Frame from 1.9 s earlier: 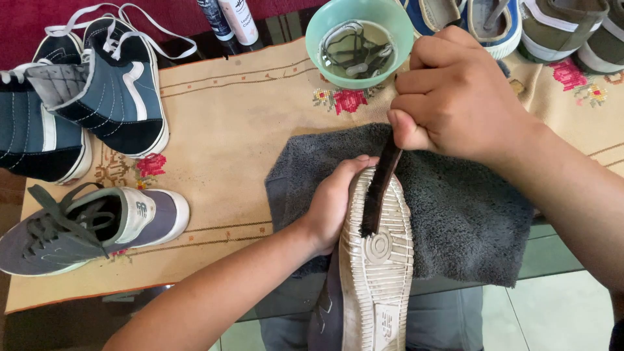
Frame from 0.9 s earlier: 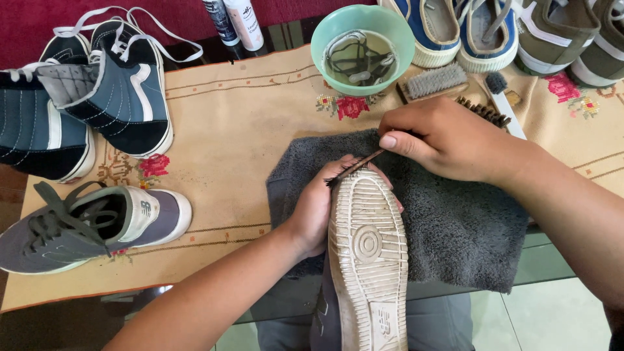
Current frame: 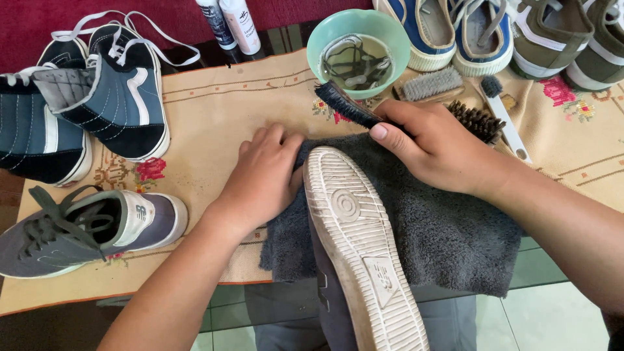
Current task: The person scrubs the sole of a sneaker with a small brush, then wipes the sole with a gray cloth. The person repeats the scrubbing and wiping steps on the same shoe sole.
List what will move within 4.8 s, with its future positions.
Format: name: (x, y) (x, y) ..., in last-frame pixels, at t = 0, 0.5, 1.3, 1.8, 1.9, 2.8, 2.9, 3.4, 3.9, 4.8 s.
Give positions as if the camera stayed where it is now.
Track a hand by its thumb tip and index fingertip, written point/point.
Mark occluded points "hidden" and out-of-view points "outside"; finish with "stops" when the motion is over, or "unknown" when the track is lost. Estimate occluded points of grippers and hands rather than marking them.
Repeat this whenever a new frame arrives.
gray-purple sneaker with dirty white sole: (363, 252) (363, 252) (376, 252) (376, 253) (379, 252) (369, 263) stops
slim black-handled brush: (392, 129) (387, 134) (395, 124) (393, 120) (396, 118) (371, 213) (369, 209) (400, 140) (378, 190) (403, 135)
left hand: (304, 170)/(299, 148) (295, 127)/(296, 123) (344, 158)/(360, 132) (343, 169)/(352, 129) (343, 167)/(356, 124) (341, 144)/(376, 169) (345, 149)/(366, 172) (346, 156)/(370, 147) (336, 152)/(345, 165) (337, 155)/(367, 157)
right hand: (375, 131)/(380, 135) (373, 132)/(374, 139) (381, 121)/(390, 137) (380, 120)/(363, 107) (383, 116)/(368, 106) (343, 213)/(379, 196) (352, 198)/(385, 199) (395, 126)/(418, 145) (363, 178)/(395, 187) (393, 121)/(417, 143)

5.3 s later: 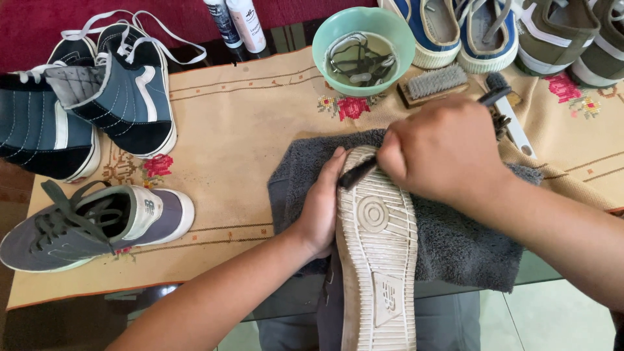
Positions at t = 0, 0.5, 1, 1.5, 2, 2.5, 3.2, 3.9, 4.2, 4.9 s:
gray-purple sneaker with dirty white sole: (373, 257) (375, 261) (377, 261) (376, 264) (379, 263) (380, 262) (344, 246) (342, 253) (350, 249) (352, 253)
slim black-handled brush: (406, 146) (390, 183) (413, 138) (429, 120) (421, 129) (432, 120) (437, 109) (417, 135) (418, 133) (416, 128)
left hand: (346, 152)/(362, 160) (345, 152)/(365, 164) (348, 151)/(373, 164) (346, 155)/(387, 161) (333, 140)/(337, 123) (339, 152)/(351, 147) (330, 187)/(375, 154) (343, 146)/(362, 153) (341, 145)/(359, 154) (341, 149)/(354, 154)
right hand: (391, 138)/(420, 153) (375, 175)/(407, 187) (398, 128)/(425, 144) (413, 99)/(438, 132) (405, 102)/(441, 136) (409, 95)/(446, 134) (412, 97)/(443, 119) (392, 118)/(428, 133) (396, 109)/(432, 126) (396, 106)/(430, 123)

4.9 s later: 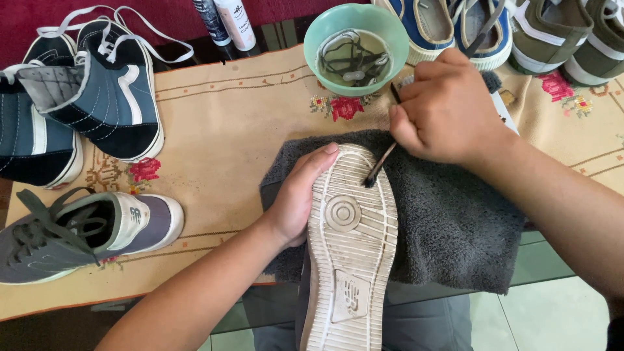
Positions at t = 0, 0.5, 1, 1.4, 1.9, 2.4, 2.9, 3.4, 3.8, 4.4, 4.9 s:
slim black-handled brush: (409, 129) (403, 150) (401, 165) (401, 171) (405, 131) (405, 155) (407, 189) (407, 147) (398, 154) (389, 182) (397, 136)
left hand: (334, 151)/(347, 156) (340, 152)/(351, 162) (351, 160)/(365, 176) (352, 161)/(359, 178) (358, 166)/(358, 183) (337, 159)/(355, 165) (330, 158)/(347, 162) (342, 161)/(355, 172) (339, 160)/(353, 164) stops
right hand: (389, 107)/(424, 123) (379, 142)/(413, 145) (371, 159)/(401, 158) (373, 167)/(403, 164) (381, 113)/(411, 116) (381, 141)/(409, 145) (376, 187)/(408, 180) (383, 130)/(412, 133) (375, 140)/(407, 144) (366, 179)/(394, 177) (379, 118)/(407, 123)

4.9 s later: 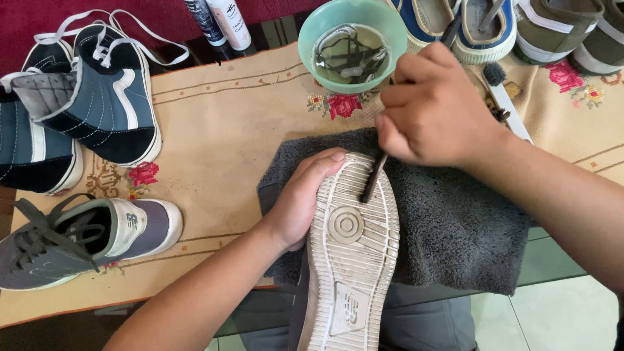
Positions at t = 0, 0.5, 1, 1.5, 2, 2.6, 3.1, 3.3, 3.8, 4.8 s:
gray-purple sneaker with dirty white sole: (349, 265) (347, 264) (346, 262) (350, 264) (351, 269) (349, 270) (352, 272) (351, 271) (347, 266) (343, 247)
slim black-handled brush: (394, 135) (391, 137) (376, 180) (374, 186) (383, 168) (386, 146) (373, 189) (410, 124) (410, 155) (393, 195)
left hand: (339, 159)/(351, 160) (339, 157)/(351, 162) (337, 155)/(337, 170) (341, 160)/(336, 173) (344, 163)/(347, 176) (318, 144)/(355, 176) (302, 140)/(359, 170) (311, 144)/(359, 175) (327, 155)/(347, 166) (291, 140)/(322, 132)
right hand: (375, 117)/(404, 121) (369, 122)/(404, 130) (353, 168)/(389, 175) (344, 176)/(387, 178) (358, 157)/(396, 161) (356, 130)/(394, 151) (342, 172)/(383, 182) (392, 102)/(429, 133) (384, 144)/(416, 154) (368, 206)/(401, 200)

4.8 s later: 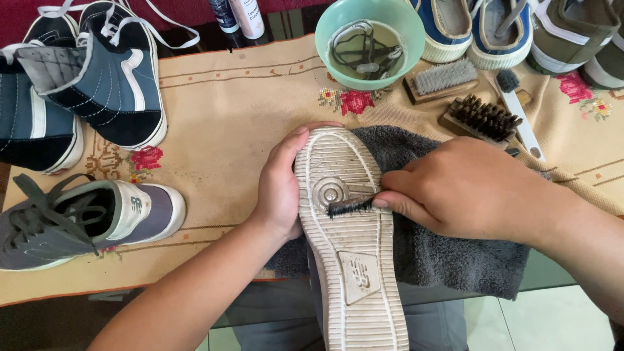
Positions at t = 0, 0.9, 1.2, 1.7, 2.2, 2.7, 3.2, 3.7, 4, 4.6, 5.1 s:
gray-purple sneaker with dirty white sole: (351, 244) (358, 246) (358, 247) (356, 252) (356, 250) (358, 252) (360, 252) stops
slim black-handled brush: (405, 195) (411, 191) (401, 197) (420, 200) (402, 207) (399, 211) (408, 208) (434, 206) (388, 200) (410, 201) (450, 206)
left hand: (306, 133)/(337, 127) (333, 150)/(344, 117) (327, 186)/(352, 140) (325, 261)/(344, 147) (324, 258)/(343, 144) stops
right hand: (379, 204)/(411, 201) (377, 194)/(410, 201) (368, 205)/(398, 203) (384, 208)/(422, 208) (369, 214)/(402, 213) (365, 216)/(400, 214) (370, 216)/(407, 214) (397, 214)/(434, 212) (355, 213)/(393, 206) (374, 211)/(413, 207) (418, 213)/(456, 215)

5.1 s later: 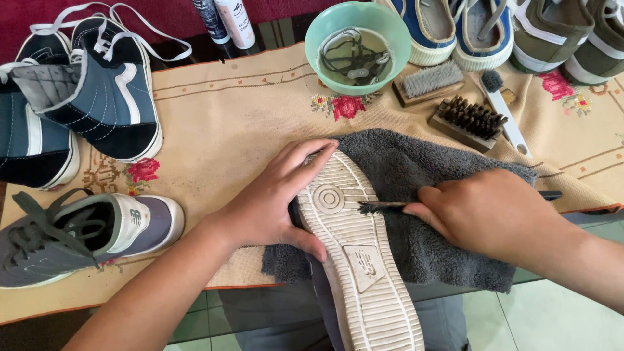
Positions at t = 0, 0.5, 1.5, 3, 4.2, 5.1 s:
gray-purple sneaker with dirty white sole: (358, 253) (357, 252) (358, 253) (358, 252) (361, 253) (412, 211)
slim black-handled brush: (441, 203) (383, 199) (439, 203) (430, 210) (425, 199) (433, 140)
left hand: (324, 257)/(337, 146) (326, 257)/(342, 151) (328, 255)/(340, 153) (325, 255)/(337, 149) (329, 263)/(325, 137) (314, 252)/(312, 161)
right hand: (410, 211)/(448, 211) (351, 211)/(385, 204) (408, 211)/(445, 211) (397, 217)/(432, 219) (383, 204)/(416, 209) (387, 186)/(360, 165)

